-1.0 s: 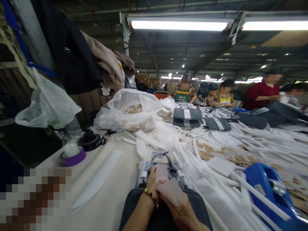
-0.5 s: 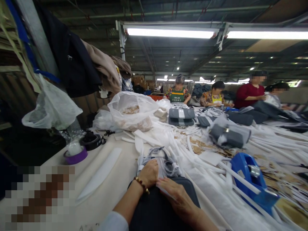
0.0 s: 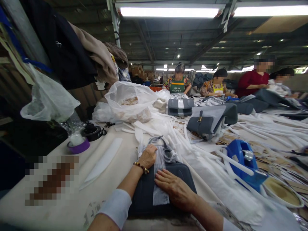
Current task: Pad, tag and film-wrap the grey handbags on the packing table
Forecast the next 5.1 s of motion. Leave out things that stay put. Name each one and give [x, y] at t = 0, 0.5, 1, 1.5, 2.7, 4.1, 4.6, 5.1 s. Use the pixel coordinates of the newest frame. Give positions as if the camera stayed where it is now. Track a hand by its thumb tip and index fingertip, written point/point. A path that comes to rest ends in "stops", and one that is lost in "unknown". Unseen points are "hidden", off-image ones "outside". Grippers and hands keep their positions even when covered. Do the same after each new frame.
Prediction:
translucent white wrapping strip: [160, 183] [160, 182] [161, 193] outside [160, 173] hidden hidden [161, 171]
left hand: [153, 154]/[159, 153] [159, 187]/[165, 176] [163, 207]/[166, 180] [163, 207]/[165, 181] [159, 200]/[164, 187] unknown
right hand: [167, 190]/[153, 184] [161, 214]/[152, 201] outside outside [162, 173]/[166, 185] [258, 164]/[259, 173] [273, 181]/[269, 187] [268, 193]/[272, 202]

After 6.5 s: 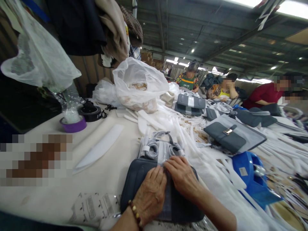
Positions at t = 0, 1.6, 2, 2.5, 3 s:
translucent white wrapping strip: [165, 167] [156, 165] [162, 167] [165, 170] [167, 166]
left hand: [163, 187]/[167, 174] [161, 186]/[173, 176] [162, 188]/[167, 173] stops
right hand: [172, 168]/[164, 165] [291, 220]/[287, 225] [213, 199]/[216, 216] [162, 160]/[164, 160] [165, 154]/[163, 157]

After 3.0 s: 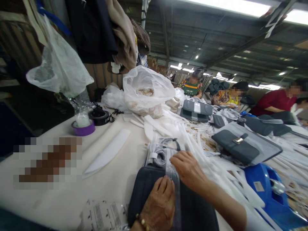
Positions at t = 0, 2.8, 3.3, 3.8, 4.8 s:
brown and white hang tags on a string: hidden hidden [210, 139] [239, 144] outside
right hand: [174, 163]/[170, 165] [198, 141]/[199, 141] [208, 129]/[207, 129] [234, 127]/[236, 132] outside

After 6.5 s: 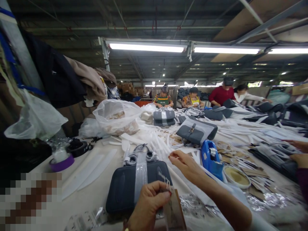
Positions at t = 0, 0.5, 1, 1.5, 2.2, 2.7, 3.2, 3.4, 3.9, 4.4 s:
brown and white hang tags on a string: [174, 209] [165, 188] [156, 185] [156, 189] [161, 189] [164, 189] [160, 191] [159, 190] [160, 198] [165, 197]
left hand: [174, 192]/[174, 192] [161, 181]/[163, 175] [149, 178]/[152, 173] [151, 190]/[153, 176] [160, 193]/[159, 178] [160, 193]/[158, 180] [154, 191]/[156, 180] [153, 191]/[155, 180] [154, 200]/[161, 202] [156, 212]/[158, 220]
right hand: [170, 158]/[172, 164] [169, 190]/[171, 188] [159, 197]/[161, 183] [156, 198]/[160, 189] [157, 197]/[163, 192] [161, 196]/[168, 190] [163, 193]/[166, 190] [164, 188]/[164, 194] [166, 189]/[170, 199] [165, 189]/[168, 192]

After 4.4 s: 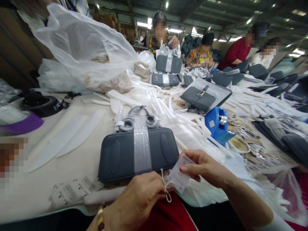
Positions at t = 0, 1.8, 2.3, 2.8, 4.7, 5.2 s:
brown and white hang tags on a string: [178, 175] [144, 169] [160, 172] [164, 136] hidden [162, 117]
left hand: [167, 192]/[169, 198] [145, 182]/[152, 179] unknown
right hand: [181, 169]/[181, 169] [161, 210]/[153, 211] [185, 159]/[185, 176] [161, 127]/[166, 134] unknown

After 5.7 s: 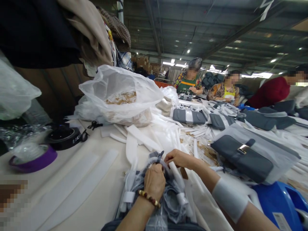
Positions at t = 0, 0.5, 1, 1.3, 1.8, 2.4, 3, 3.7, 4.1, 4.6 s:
brown and white hang tags on a string: [182, 172] [180, 170] [179, 161] [171, 180] [168, 179] [163, 171] [160, 173] [160, 171] [158, 168] [153, 165]
left hand: [160, 168]/[165, 170] [160, 168]/[164, 175] [163, 172]/[166, 176] [165, 172]/[165, 175] [156, 169]/[160, 170] [159, 172]/[158, 164] [159, 172]/[159, 162] [156, 170]/[157, 169] [159, 171]/[160, 173] [147, 169]/[145, 170]
right hand: [167, 164]/[165, 167] [176, 166]/[168, 167] [165, 158]/[167, 157] [166, 169]/[167, 168] [172, 181]/[165, 173] [162, 168]/[164, 178] [162, 172]/[159, 173] [151, 182]/[158, 164] [161, 169]/[164, 162] [168, 173]/[166, 166]

